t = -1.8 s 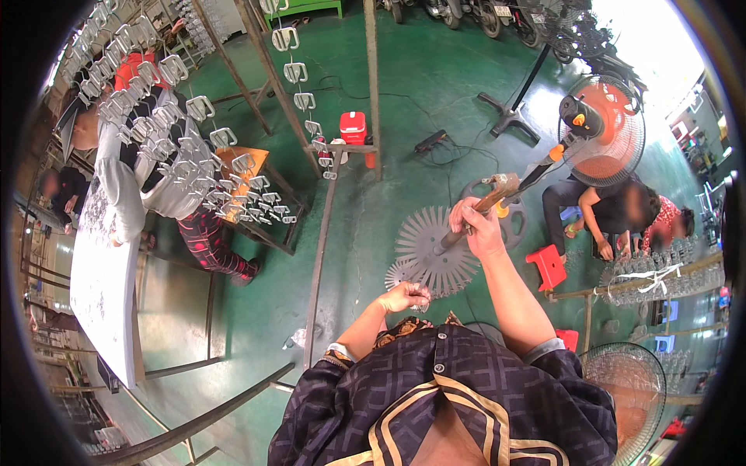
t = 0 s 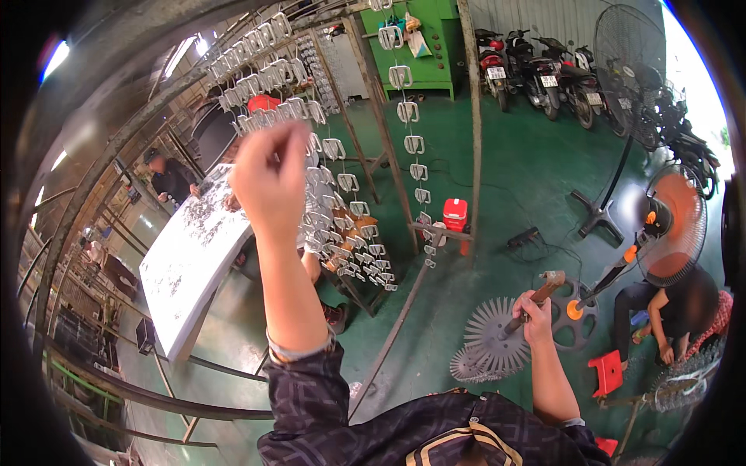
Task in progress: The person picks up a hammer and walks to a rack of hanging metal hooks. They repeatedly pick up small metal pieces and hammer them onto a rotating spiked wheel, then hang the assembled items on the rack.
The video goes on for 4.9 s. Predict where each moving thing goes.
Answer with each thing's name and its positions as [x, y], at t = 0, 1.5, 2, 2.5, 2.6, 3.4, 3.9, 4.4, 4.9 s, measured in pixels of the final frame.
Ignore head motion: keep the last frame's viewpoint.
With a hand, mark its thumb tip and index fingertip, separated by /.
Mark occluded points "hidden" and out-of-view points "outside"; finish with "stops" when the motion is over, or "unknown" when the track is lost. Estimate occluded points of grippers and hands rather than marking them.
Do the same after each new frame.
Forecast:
spiked wheel hanger with rusty handle: [511, 327] [522, 317] [521, 319] [517, 319] [517, 318] [516, 317] [517, 317] [517, 316] [523, 317]
wire string of metal buckles: hidden [435, 302] [457, 358] [470, 380] [472, 380] [473, 377] [476, 372] hidden hidden
left hand: [301, 133]/[295, 126] [412, 253]/[413, 250] [458, 359]/[460, 356] [475, 379]/[477, 378] [476, 379]/[479, 377] [479, 375]/[481, 373] [485, 368]/[482, 365] [484, 367]/[486, 359] [448, 265]/[449, 263]

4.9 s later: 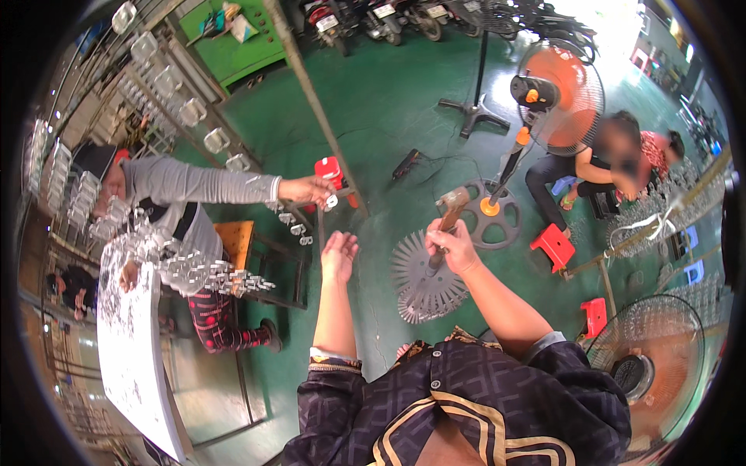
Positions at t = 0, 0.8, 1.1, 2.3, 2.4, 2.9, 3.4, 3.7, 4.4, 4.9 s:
single metal buckle: [330, 202] [413, 216] [447, 220] [415, 246] [416, 245] [425, 240] [420, 245] [416, 243] [407, 239] [394, 241]
wire string of metal buckles: hidden hidden hidden hidden [126, 234] [137, 231] [179, 229] [247, 264] [391, 319] [419, 325]
left hand: [339, 235]/[339, 231] [377, 221]/[378, 220] [401, 231]/[399, 225] [51, 142]/[41, 153] unknown
right hand: [430, 234]/[431, 237] [423, 232]/[418, 226] [420, 235]/[416, 226] [428, 234]/[420, 234] [428, 232]/[420, 233] [433, 228]/[426, 228] [430, 229]/[422, 229] [433, 226]/[425, 227] [440, 223]/[427, 226] [443, 228]/[430, 233]

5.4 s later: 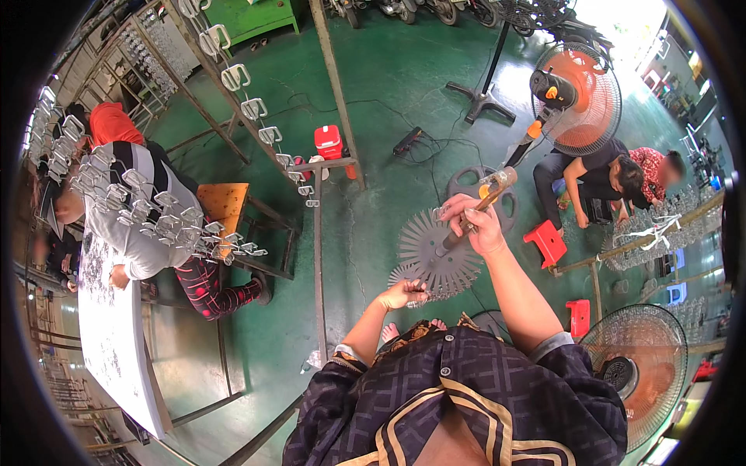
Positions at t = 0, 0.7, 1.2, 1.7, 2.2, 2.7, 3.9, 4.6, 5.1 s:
wire string of metal buckles: hidden hidden hidden [124, 205] [147, 175] [248, 227] [416, 312] [416, 307] [413, 306]
left hand: [425, 298]/[426, 295] [365, 300]/[367, 293] unknown

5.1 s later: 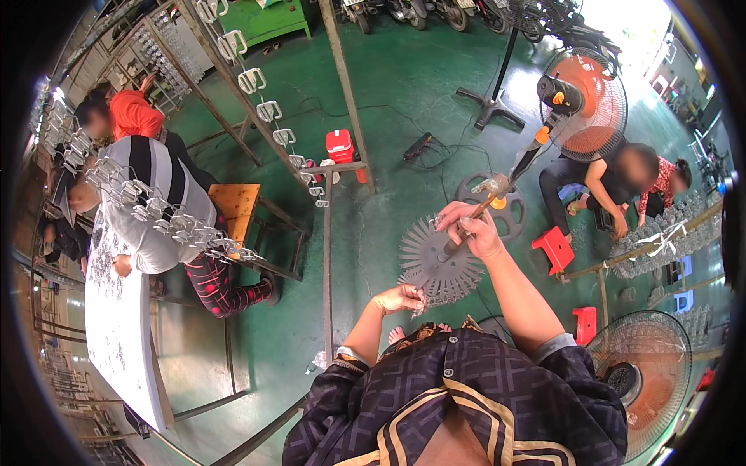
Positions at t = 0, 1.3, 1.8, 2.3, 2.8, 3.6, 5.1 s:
wire string of metal buckles: hidden [124, 221] [142, 202] [150, 206] [167, 193] [354, 278] [412, 298]

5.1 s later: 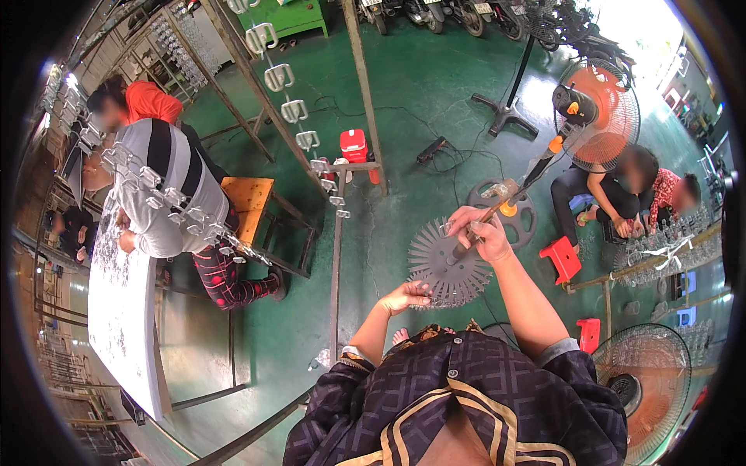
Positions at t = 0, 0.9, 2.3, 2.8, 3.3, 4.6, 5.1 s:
spiked wheel hanger with rusty handle: [460, 250] [455, 248] [476, 247] [475, 248] [477, 252] [460, 252] [460, 255]
wire string of metal buckles: [186, 217] [186, 217] hidden hidden [269, 240] [412, 303] [418, 299]
left hand: [426, 302]/[431, 289] [177, 209]/[175, 202] unknown
right hand: [475, 226]/[457, 233] [469, 219]/[455, 222] [459, 223]/[450, 224] [460, 222]/[452, 222] [471, 226]/[461, 226] [482, 234]/[463, 240] [481, 234]/[463, 241]

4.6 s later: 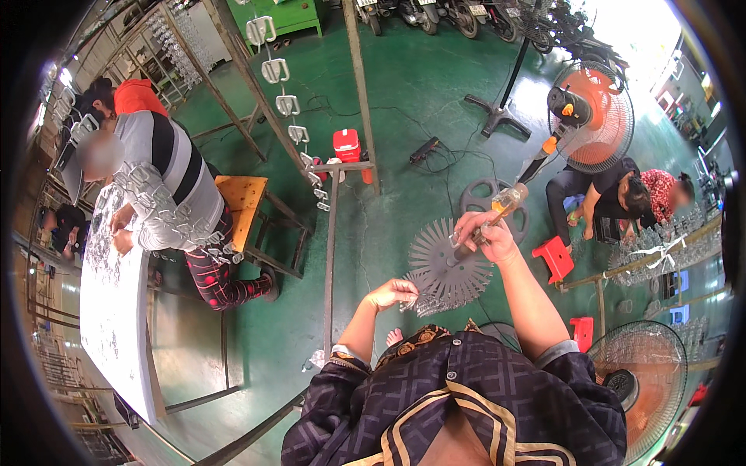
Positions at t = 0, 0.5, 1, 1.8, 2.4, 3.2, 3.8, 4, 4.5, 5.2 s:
spiked wheel hanger with rusty handle: [463, 250] [463, 253] [463, 244] [444, 240] [436, 251] [440, 257] [462, 248] stops
single metal buckle: [455, 239] [452, 239] [450, 220] [432, 203] [429, 208] [430, 212] [452, 209] [458, 207] stops
wire string of metal buckles: hidden hidden hidden [193, 209] [193, 209] [193, 209] [156, 187] [158, 192] [196, 197] [264, 160]
left hand: [415, 298]/[417, 296] [417, 293]/[419, 288] [409, 286]/[411, 276] [380, 328]/[380, 323] [379, 343]/[379, 339] [140, 241]/[137, 238] unknown
right hand: [484, 232]/[466, 239] [484, 232]/[465, 239] [477, 216]/[460, 220] [457, 191]/[445, 201] [451, 196]/[442, 204] [449, 203]/[443, 207] [469, 204]/[463, 206] [474, 203]/[468, 206] [478, 200]/[470, 202] [480, 199]/[468, 203]

